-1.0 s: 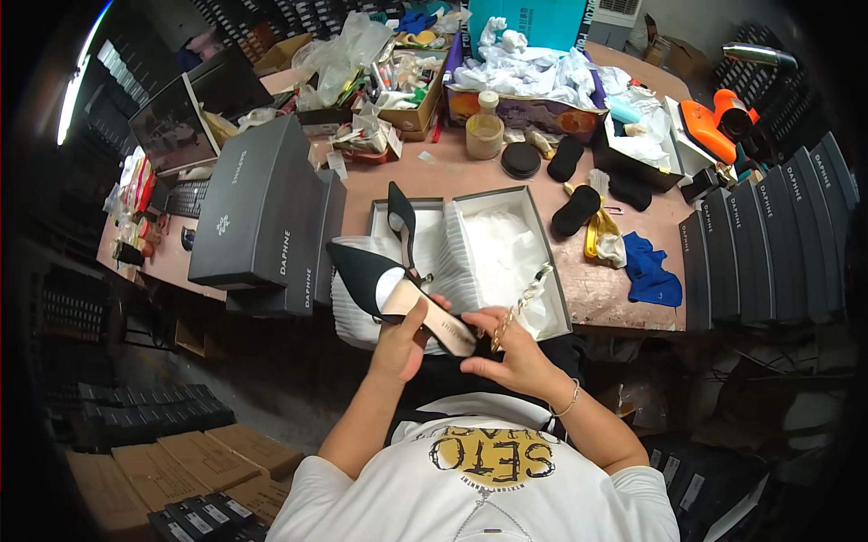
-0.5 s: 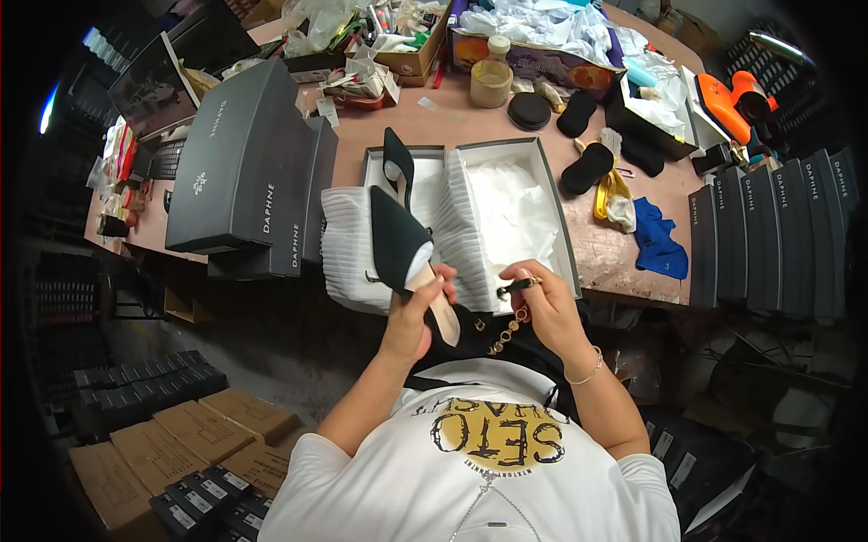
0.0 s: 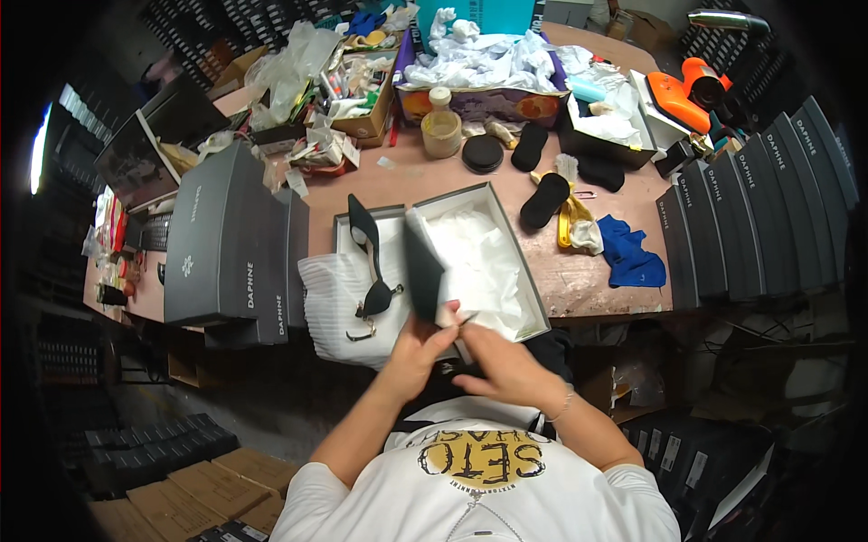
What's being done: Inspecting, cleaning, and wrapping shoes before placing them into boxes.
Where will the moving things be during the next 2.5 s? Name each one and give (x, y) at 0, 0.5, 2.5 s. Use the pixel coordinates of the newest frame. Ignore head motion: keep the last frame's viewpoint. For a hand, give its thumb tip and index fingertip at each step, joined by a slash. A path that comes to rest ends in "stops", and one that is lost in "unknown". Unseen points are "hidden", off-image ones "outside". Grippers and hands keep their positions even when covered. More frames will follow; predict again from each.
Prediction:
dark pointed high-heeled shoe with chain strap: (426, 278) (592, 289) hidden
white fabric shoe bag: (477, 264) (471, 257) (628, 271)
left hand: (447, 324)/(451, 306) (443, 192)/(441, 187) (515, 305)/(530, 288)
right hand: (460, 381)/(459, 326) (601, 347)/(577, 296) (602, 278)/(605, 265)

